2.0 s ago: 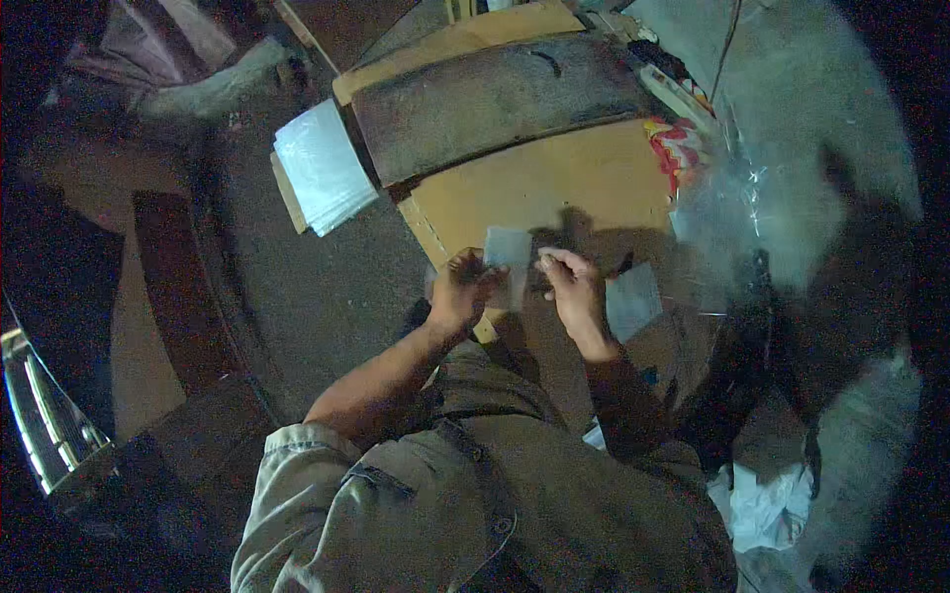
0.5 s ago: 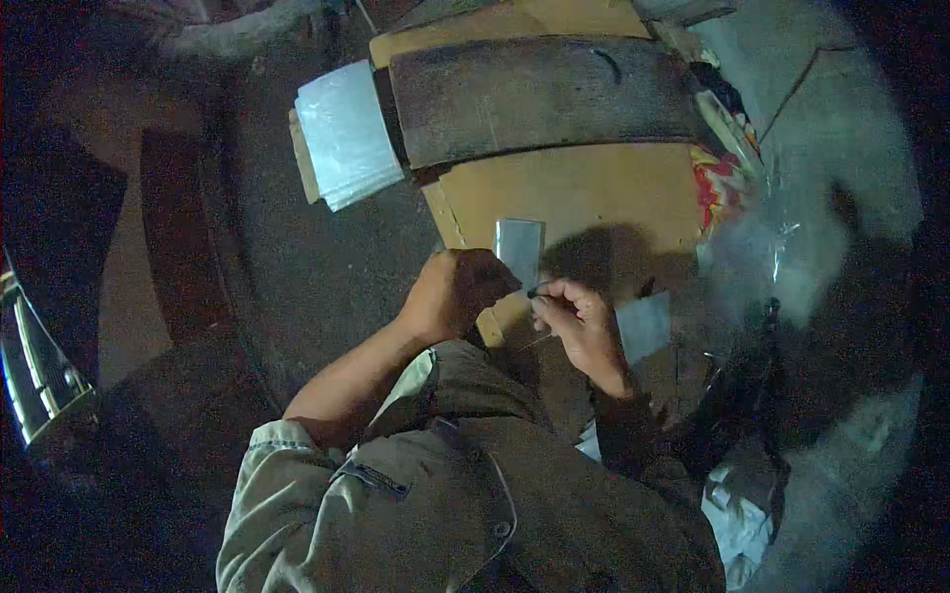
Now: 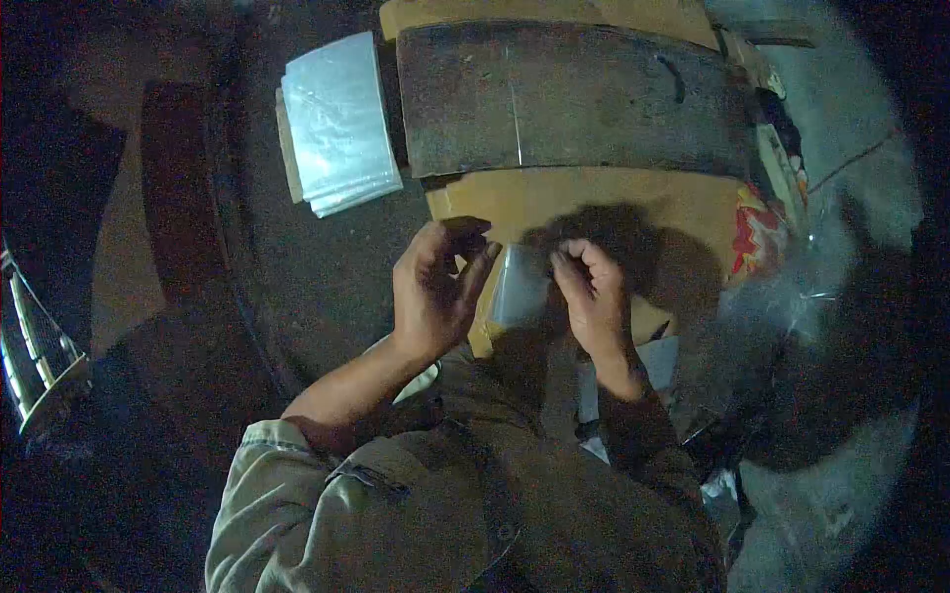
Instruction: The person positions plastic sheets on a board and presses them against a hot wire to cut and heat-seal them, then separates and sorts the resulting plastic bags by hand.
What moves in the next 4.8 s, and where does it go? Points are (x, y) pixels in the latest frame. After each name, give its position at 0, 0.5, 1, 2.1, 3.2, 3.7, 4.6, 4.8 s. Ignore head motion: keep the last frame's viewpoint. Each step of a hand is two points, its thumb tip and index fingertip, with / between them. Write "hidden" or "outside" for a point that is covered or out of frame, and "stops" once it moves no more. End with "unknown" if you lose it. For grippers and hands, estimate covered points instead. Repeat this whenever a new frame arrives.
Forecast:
curved black tool: (675, 74) (675, 74) (675, 74) (689, 102) (658, 110) (549, 154) (664, 96) (666, 100)
clear plastic offcut strip: (520, 135) (514, 117) stops
left hand: (491, 250)/(478, 228) (528, 282)/(520, 220) (563, 258)/(530, 177) (562, 251)/(529, 175) (554, 248)/(528, 173) unknown
right hand: (555, 261)/(554, 257) (540, 197)/(537, 196) (550, 208)/(556, 194) (691, 98)/(703, 97) (665, 124)/(669, 113) (570, 163)/(568, 151) (665, 109)/(671, 102) (673, 115)/(684, 109)

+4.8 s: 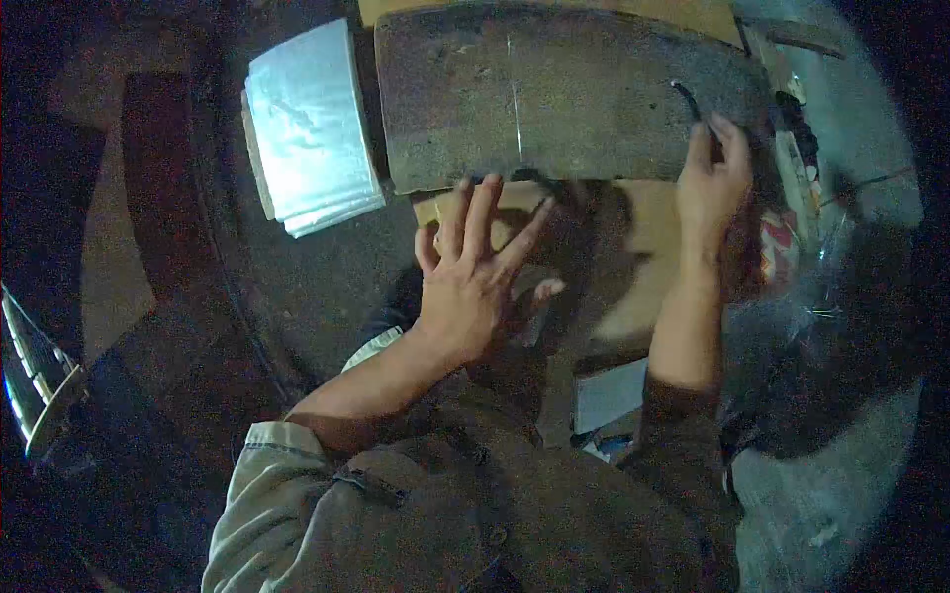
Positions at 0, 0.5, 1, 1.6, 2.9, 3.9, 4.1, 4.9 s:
bundle of clear plastic bags: (613, 393) (613, 393) (613, 393) (613, 393) (613, 393) (641, 472) (621, 513) (572, 583)
clear plastic offcut strip: (518, 116) (522, 134) (489, 430) (521, 456) hidden hidden hidden hidden
left hand: (553, 282)/(544, 208) (502, 344)/(487, 274) (410, 334)/(464, 301) (454, 460)/(488, 448) (480, 467)/(497, 439) (511, 473)/(520, 439) (526, 470)/(532, 428) (527, 495)/(529, 479)
right hand: (700, 124)/(712, 117) (537, 200)/(538, 196) (522, 387)/(518, 385) (544, 428)/(544, 410) (719, 456)/(721, 455) (622, 409)/(630, 398) (620, 438)/(625, 427) (537, 498)/(546, 485)

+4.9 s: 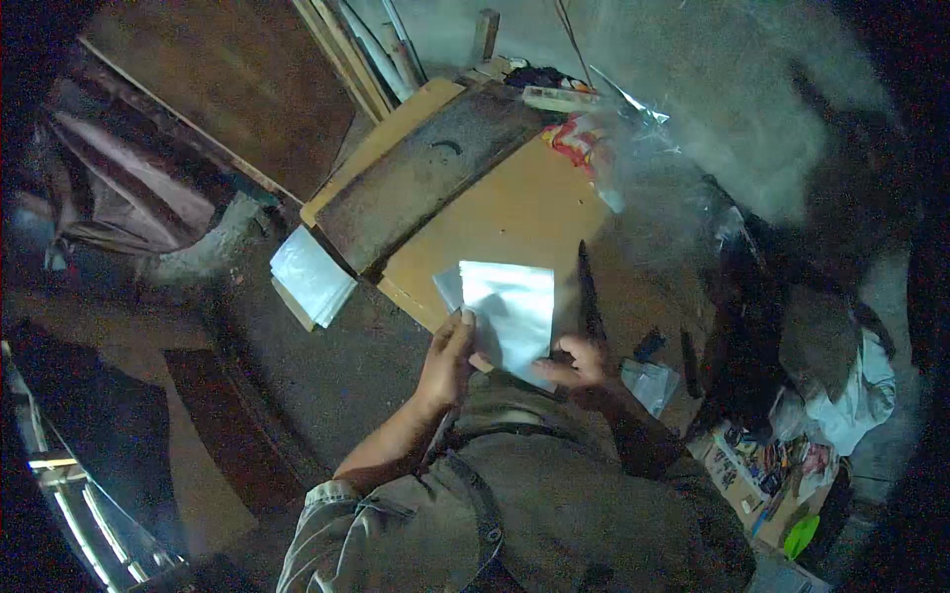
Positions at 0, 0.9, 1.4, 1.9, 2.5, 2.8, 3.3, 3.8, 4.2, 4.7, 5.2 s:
bundle of clear plastic bags: (508, 316) (570, 304) (555, 314) (592, 296) (643, 316) (641, 301) (610, 313) stops
single clear plastic sheet: hidden (537, 375) (545, 343) (552, 322) (345, 252) (470, 290) (527, 324) (526, 342) (518, 324) (520, 339) (519, 305)
left hand: (471, 324)/(474, 322) (522, 341)/(521, 329) (517, 330)/(515, 342) (494, 307)/(508, 323) (332, 286)/(341, 276) (430, 301)/(436, 300) (491, 325)/(494, 327) (494, 329)/(505, 338) (476, 318)/(489, 326) (516, 356)/(515, 345) (490, 340)/(490, 327)
right hand: (538, 369)/(540, 358) (608, 305)/(606, 289) (582, 328)/(574, 321) (621, 305)/(614, 304) (649, 337)/(659, 319) (674, 289)/(709, 279) (564, 334)/(553, 336) (557, 339)/(548, 342) (558, 327)/(554, 332) (519, 341)/(516, 336) (537, 326)/(533, 327)

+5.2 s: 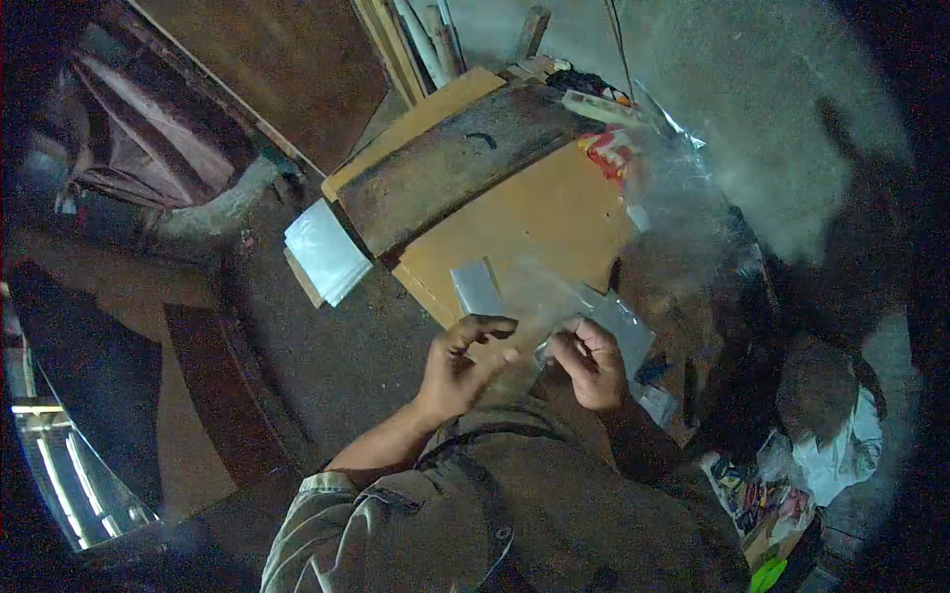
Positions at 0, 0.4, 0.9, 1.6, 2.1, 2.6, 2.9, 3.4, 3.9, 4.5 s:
single clear plastic sheet: (539, 316) (525, 376) (523, 319) (530, 323) (530, 323) (530, 340) (532, 331) (527, 366) (510, 319) (490, 319)
left hand: (506, 348)/(507, 335) (518, 359)/(519, 358) (498, 334)/(496, 316) (485, 333)/(497, 344) (491, 337)/(498, 335) (494, 344)/(501, 351) (475, 322)/(487, 322) (499, 328)/(507, 327) (459, 300)/(469, 294) (414, 283)/(431, 273)
right hand: (554, 339)/(550, 340) (538, 351)/(537, 351) (546, 352)/(543, 341) (554, 342)/(558, 339) (590, 318)/(547, 319) (558, 333)/(558, 330) (574, 326)/(579, 327) (523, 350)/(510, 327) (539, 340)/(534, 326) (550, 343)/(542, 296)

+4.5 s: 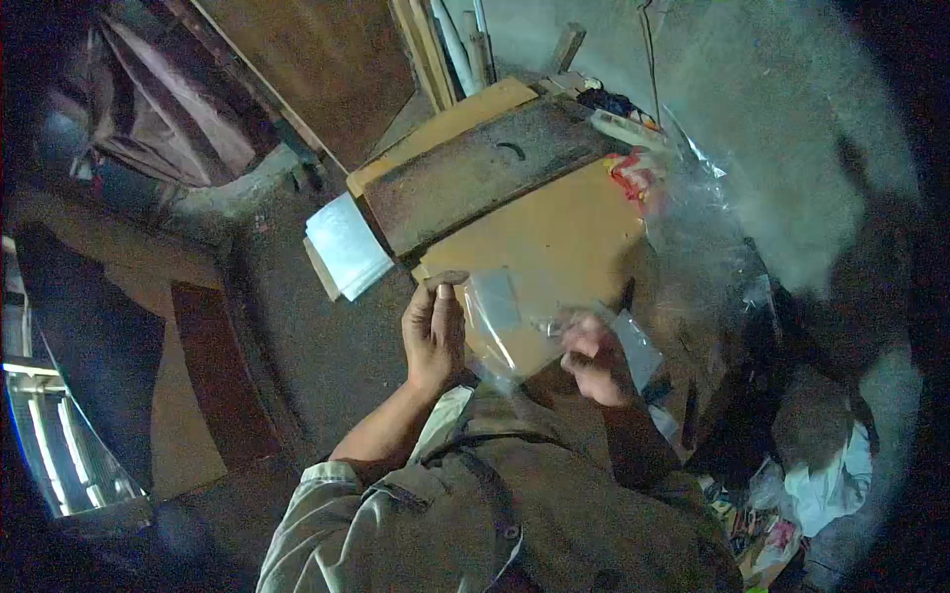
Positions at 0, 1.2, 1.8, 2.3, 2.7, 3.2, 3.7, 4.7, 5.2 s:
single clear plastic sheet: (515, 326) (492, 315) (507, 325) (500, 323) (501, 290) (482, 280) (455, 250) (427, 241) (420, 264)
left hand: (445, 285)/(462, 277) (416, 267)/(429, 268) (415, 291)/(439, 283) (400, 307)/(385, 280) (426, 314)/(422, 282) (399, 274)/(403, 283) (426, 263)/(412, 239) (327, 201)/(349, 209) (324, 215)/(347, 219)
right hand: (570, 355)/(565, 308) (569, 364)/(560, 335) (581, 302)/(564, 299) (589, 294)/(578, 282) (580, 303)/(581, 264) (548, 261)/(551, 223) (492, 222)/(493, 216) (488, 262)/(481, 238) (461, 269)/(474, 227)

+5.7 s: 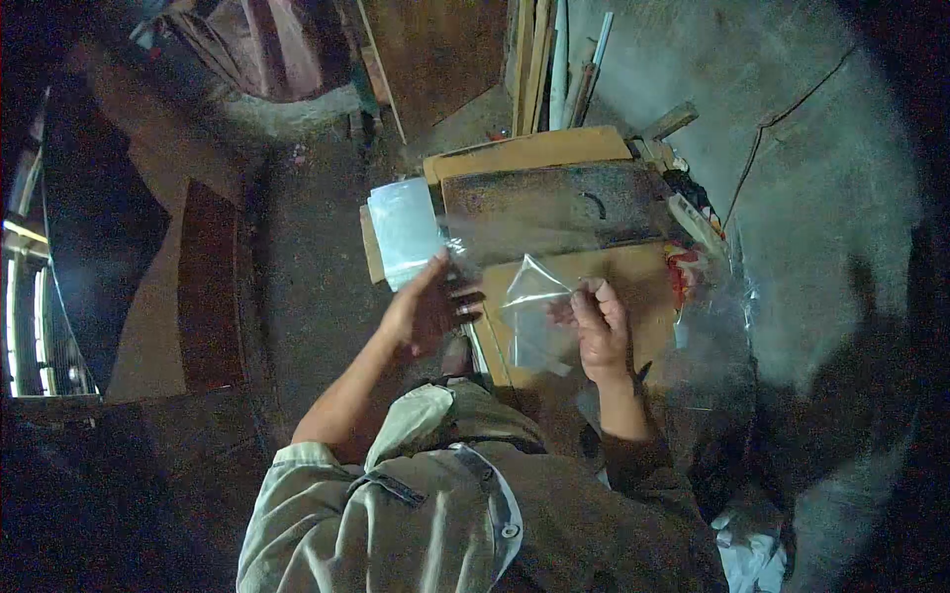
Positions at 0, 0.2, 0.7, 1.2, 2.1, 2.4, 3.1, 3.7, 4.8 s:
single clear plastic sheet: (518, 289) (525, 261) (534, 323) (526, 260) (503, 194) (498, 204) (503, 222) (507, 237) (515, 237)
left hand: (437, 246)/(468, 265) (458, 269)/(483, 287) (479, 291)/(484, 301) (456, 245)/(458, 243) (450, 210)/(451, 185) (458, 227)/(450, 186) (490, 248)/(486, 201) unknown
right hand: (576, 297)/(571, 293) (561, 305)/(560, 301) (585, 293)/(585, 280) (586, 259)/(600, 228) (551, 196)/(551, 172) (539, 205)/(539, 181) (518, 214)/(523, 183) (528, 262)/(528, 231) (550, 270)/(554, 234)

